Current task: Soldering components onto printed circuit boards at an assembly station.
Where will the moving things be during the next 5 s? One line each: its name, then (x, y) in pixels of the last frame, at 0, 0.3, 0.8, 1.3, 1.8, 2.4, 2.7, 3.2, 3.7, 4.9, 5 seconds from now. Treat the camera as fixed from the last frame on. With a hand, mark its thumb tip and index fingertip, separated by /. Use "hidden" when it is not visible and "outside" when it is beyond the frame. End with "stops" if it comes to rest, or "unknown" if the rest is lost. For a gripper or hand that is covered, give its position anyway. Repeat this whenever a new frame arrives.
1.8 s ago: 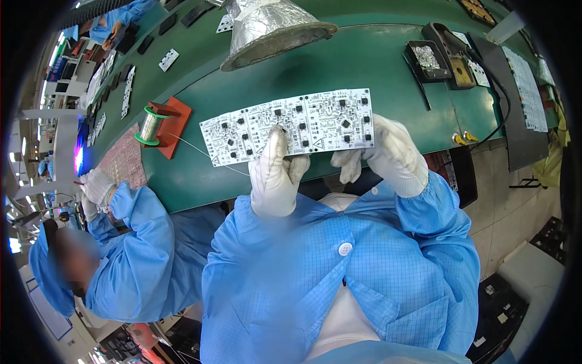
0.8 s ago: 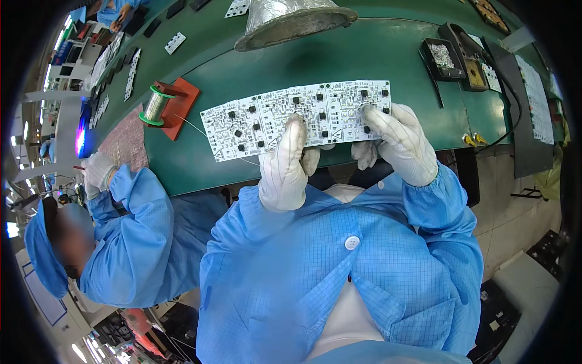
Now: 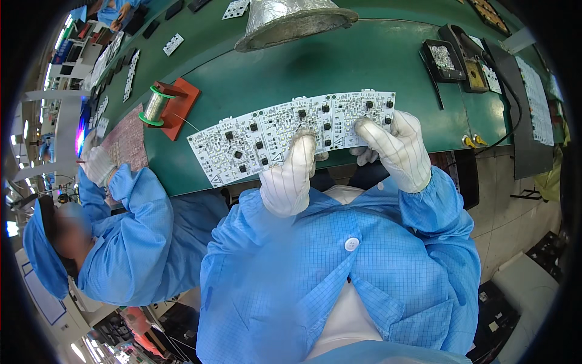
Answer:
small white circuit board: (363, 118) (353, 106) (349, 105) (374, 86) (363, 133) (379, 97) (364, 145) (411, 107) (412, 159) (386, 109) (381, 45)
small white circuit board: (296, 129) (290, 128) (304, 139) (299, 113) (293, 110) (306, 116) (314, 123) (338, 144) (335, 148) (353, 187) (356, 190)
small white circuit board: (228, 150) (233, 170) (239, 171) (230, 119) (237, 116) (249, 110) (256, 114) (275, 112) (281, 107) (329, 132) (337, 133)
thin silver solder wire: (189, 125) (202, 138) (203, 139) (225, 152) (214, 145) (216, 144) (216, 146) (222, 146) (222, 145) (226, 152) (228, 150)
left hand: (305, 149)/(308, 125) (308, 147)/(307, 127) (320, 158)/(320, 142) (318, 150)/(311, 116) (301, 132)/(309, 118) (298, 124)/(314, 133) (303, 141)/(316, 136) (320, 175)/(334, 149) (316, 175)/(332, 156) (337, 193)/(352, 184) (341, 200)/(357, 193)
right hand: (359, 125)/(356, 126) (353, 117)/(355, 101) (352, 119)/(348, 100) (366, 98)/(369, 79) (364, 148)/(359, 130) (376, 119)/(379, 107) (372, 138)/(370, 128) (413, 110)/(404, 99) (407, 157)/(403, 135) (399, 126)/(386, 102) (399, 76)/(388, 60)

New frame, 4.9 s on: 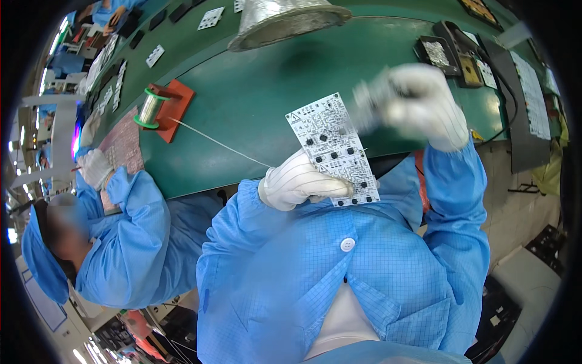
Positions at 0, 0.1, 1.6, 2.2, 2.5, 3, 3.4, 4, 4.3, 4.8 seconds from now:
small white circuit board: (377, 102) (373, 42) (380, 122) (340, 68) (378, 64) (375, 66) (337, 78) (309, 103) (299, 194) (427, 26)
small white circuit board: (347, 179) (351, 182) (323, 136) (325, 137) (326, 140) (312, 159) (319, 156) (326, 168) (323, 142) (306, 158)
small white circuit board: (323, 126) (330, 127) (292, 91) (324, 106) (334, 110) (320, 106) (321, 100) (332, 125) (324, 92) (310, 107)
thin silver solder wire: (223, 147) (224, 145) (209, 144) (217, 147) (215, 146) (211, 143) (211, 144) (211, 149) (207, 145) (203, 149)
left hand: (332, 185)/(346, 176) (336, 192)/(352, 185) (311, 159)/(327, 143) (328, 162)/(337, 143) (323, 154)/(331, 124) (289, 109)/(338, 114) (314, 119)/(335, 122) (322, 122)/(335, 126) (313, 102)/(330, 115) (305, 129)/(316, 114)
right hand: (390, 117)/(378, 96) (390, 72)/(379, 55) (401, 141)/(399, 129) (365, 74)/(361, 66) (379, 66)/(387, 53) (390, 81)/(396, 69) (355, 84)/(362, 66) (352, 106)/(335, 88) (340, 190)/(322, 176) (439, 33)/(436, 35)

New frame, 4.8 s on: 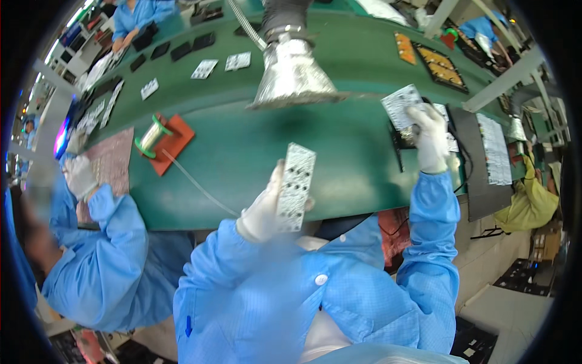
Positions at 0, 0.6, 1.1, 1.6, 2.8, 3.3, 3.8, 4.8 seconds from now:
small white circuit board: (404, 106) (317, 57) stops
small white circuit board: (291, 210) (300, 216) (313, 237) (328, 173) (345, 193) (345, 193) (367, 179) (374, 166)
small white circuit board: (299, 167) (303, 181) (324, 205) (283, 162) (285, 192) (305, 202) (312, 205) (317, 206)
thin silver solder wire: (200, 188) (196, 193) (207, 192) (201, 192) (205, 190) (209, 194) (211, 196) (215, 190)
left hand: (294, 185)/(303, 174) (267, 171)/(280, 166) (317, 178)/(305, 160) (273, 164)/(274, 165) (285, 200)/(283, 178) (299, 208)/(306, 193) (310, 208)/(315, 192) (310, 227)/(319, 192)
right hand: (412, 109)/(409, 110) (387, 116)/(378, 114) (321, 181)/(327, 176) (384, 168)/(357, 157) (342, 189)/(340, 172) (334, 198)/(334, 177) (377, 175)/(374, 150) (368, 173)/(369, 163)

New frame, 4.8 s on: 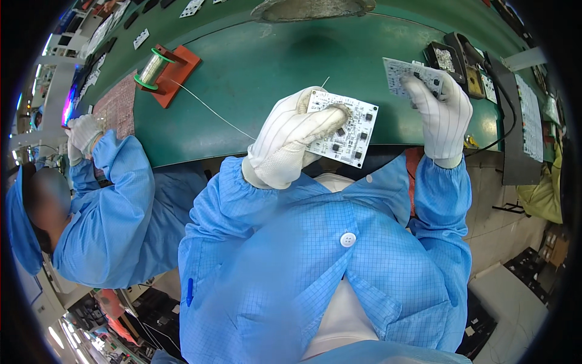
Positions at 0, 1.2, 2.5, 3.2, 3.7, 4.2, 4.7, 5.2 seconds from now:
small white circuit board: (415, 80) (402, 101) (426, 30) outside stops
small white circuit board: (341, 128) (329, 122) (286, 83) (269, 2) outside (265, 9) (265, 9) hidden
long three-section circuit board panel: hidden hidden outside outside outside outside (394, 116) (326, 103)
thin silver solder wire: (214, 112) (214, 116) (180, 119) (177, 103) (176, 95) (179, 96) hidden hidden
left hand: (332, 154)/(344, 111) (326, 146)/(344, 110) (295, 90)/(300, 90) (268, 1)/(260, 2) (287, 6)/(270, 2) (299, 17)/(283, 9) (270, 32)/(268, 13) outside
right hand: (404, 93)/(407, 82) (406, 105)/(406, 92) (424, 34)/(424, 29) outside outside unknown

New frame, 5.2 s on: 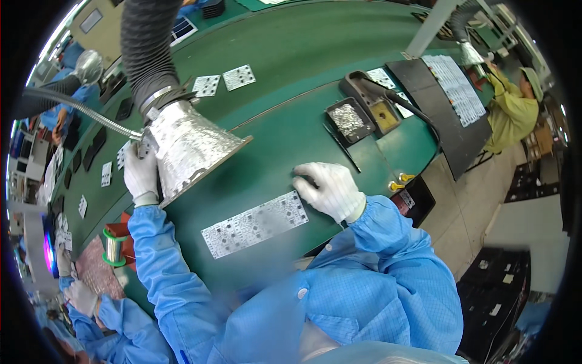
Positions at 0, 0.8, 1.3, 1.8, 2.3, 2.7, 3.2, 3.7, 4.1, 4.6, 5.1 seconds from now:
long three-section circuit board panel: (256, 225) (256, 225) (256, 225) (256, 225) (256, 225) (255, 224) (262, 218) (272, 214) (275, 213) (273, 215) (276, 211)
black-handled soldering iron: (395, 97) (402, 91) (395, 142) (308, 199) (322, 242) (322, 243) (378, 164) (313, 245) (316, 244) (395, 163) (324, 193)
thin silver solder wire: hidden (180, 294) (182, 284) (181, 285) (187, 280) (186, 280) (175, 293) (183, 289) (185, 288) (174, 296) (166, 299)
left hand: (152, 147)/(141, 142) (245, 259)/(242, 256) (270, 249)/(261, 249) (267, 256)/(262, 254) (273, 245)/(272, 243) (275, 243)/(274, 241) (245, 251)/(242, 247) (266, 244)/(262, 241) (271, 242)/(267, 239) (234, 248)/(231, 245) (219, 254)/(216, 255)
right hand: (299, 182)/(301, 173) (407, 112)/(397, 89) (399, 144)/(401, 140) (311, 200)/(311, 192) (331, 239)/(329, 233) (329, 238)/(327, 235) (373, 156)/(379, 149) (323, 238)/(319, 234) (324, 237)/(320, 234) (392, 156)/(397, 150) (324, 186)/(326, 178)

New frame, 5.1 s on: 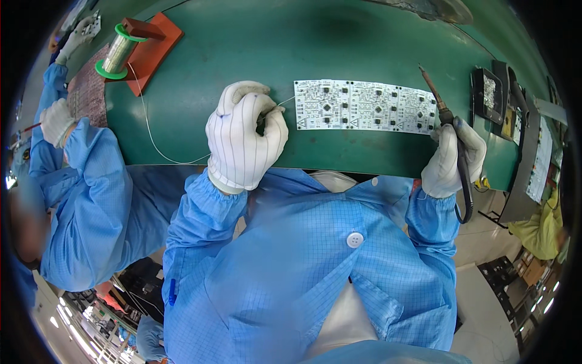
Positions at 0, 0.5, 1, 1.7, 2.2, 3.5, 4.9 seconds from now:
long three-section circuit board panel: (369, 106) (366, 105) (365, 106) (362, 88) (366, 93) (348, 109) (336, 111)
black-handled soldering iron: (453, 135) (450, 129) (457, 128) (466, 128) (468, 120) (450, 125) (425, 100)
thin silver solder wire: (154, 145) (149, 147) (146, 145) (157, 121) (161, 116) (163, 133) (169, 133)
left hand: (271, 111)/(268, 109) (264, 117)/(263, 110) (263, 104)/(257, 103) (259, 71)/(254, 74) (269, 84)/(257, 76) (260, 89)/(263, 94) (321, 105)/(317, 102)
right hand: (450, 127)/(456, 122) (445, 123)/(451, 117) (453, 120)/(462, 104) (457, 118)/(463, 106) (456, 119)/(464, 105) (432, 119)/(439, 109) (410, 97)/(410, 91)

